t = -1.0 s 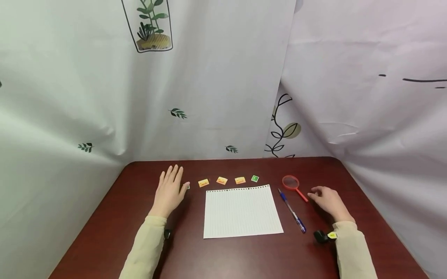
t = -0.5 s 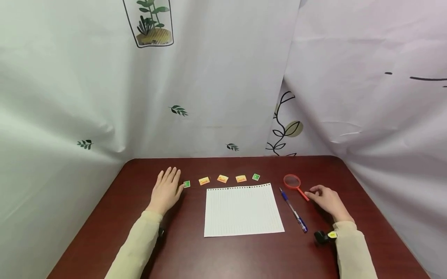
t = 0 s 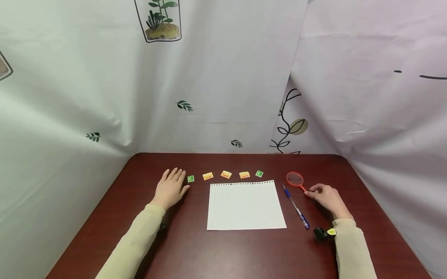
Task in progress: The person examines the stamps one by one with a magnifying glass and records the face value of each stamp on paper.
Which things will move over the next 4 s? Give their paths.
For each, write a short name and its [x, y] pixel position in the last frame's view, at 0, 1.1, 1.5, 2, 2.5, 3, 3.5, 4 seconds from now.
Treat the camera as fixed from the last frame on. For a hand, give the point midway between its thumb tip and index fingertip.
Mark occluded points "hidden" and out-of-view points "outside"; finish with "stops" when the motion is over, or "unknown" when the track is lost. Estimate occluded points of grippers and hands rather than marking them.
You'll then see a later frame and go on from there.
red magnifying glass: [298, 183] [288, 169] [259, 156] [226, 161] [207, 171] [201, 180] [199, 184] [200, 184]
right hand: [308, 195] [297, 181] [266, 169] [231, 173] [211, 182] [206, 190] [204, 193] [204, 195]

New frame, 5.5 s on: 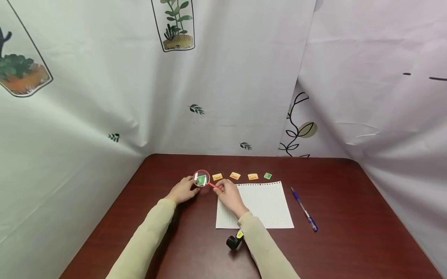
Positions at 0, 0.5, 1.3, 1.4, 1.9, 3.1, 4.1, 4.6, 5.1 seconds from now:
red magnifying glass: [207, 181] [212, 179] [240, 168] [245, 166] [278, 162] [319, 175] [318, 180] stops
left hand: [195, 187] [195, 186] [194, 185] [194, 185] [202, 187] [217, 202] [225, 201] stops
right hand: [211, 190] [217, 187] [245, 178] [251, 176] [284, 172] [328, 187] [326, 193] [324, 191] [301, 194]

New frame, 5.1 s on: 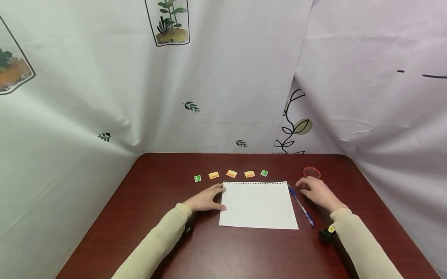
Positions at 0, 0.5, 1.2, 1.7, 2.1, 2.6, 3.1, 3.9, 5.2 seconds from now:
blue ballpoint pen: [301, 205] [301, 205] [297, 209] [283, 201] [279, 198] [279, 196] [279, 193] [268, 170] [251, 167]
right hand: [299, 191] [295, 196] [292, 198] [292, 199] [293, 200] [293, 200] [294, 202] [278, 185] [242, 183]

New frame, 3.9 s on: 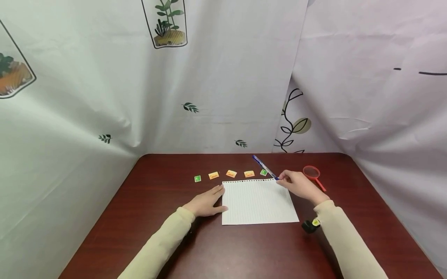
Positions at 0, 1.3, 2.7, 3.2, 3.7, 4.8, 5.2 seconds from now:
blue ballpoint pen: [267, 169] [249, 166] [250, 181] stops
right hand: [277, 184] [241, 183] [235, 190] [232, 194] stops

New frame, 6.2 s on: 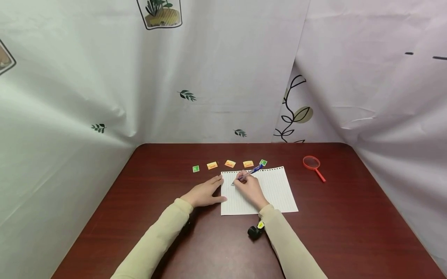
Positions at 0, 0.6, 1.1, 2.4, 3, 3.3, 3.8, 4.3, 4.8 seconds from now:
blue ballpoint pen: [247, 175] [247, 175] [248, 175] [248, 175] [247, 174] [250, 174] [260, 174] [272, 174] [278, 185]
right hand: [233, 182] [233, 183] [234, 182] [234, 183] [232, 184] [234, 180] [245, 176] [259, 174] [273, 176]

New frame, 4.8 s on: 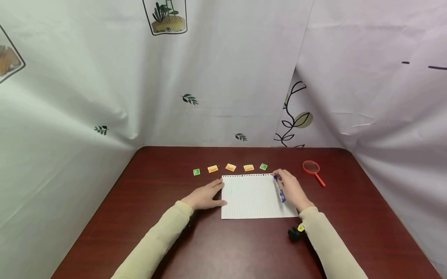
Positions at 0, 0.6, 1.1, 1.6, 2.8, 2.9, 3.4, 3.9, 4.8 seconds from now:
blue ballpoint pen: [279, 188] [296, 195] [306, 202] stops
right hand: [274, 179] [296, 181] [302, 188] [302, 192] [310, 185] [313, 182] [322, 176] [321, 178] [320, 183]

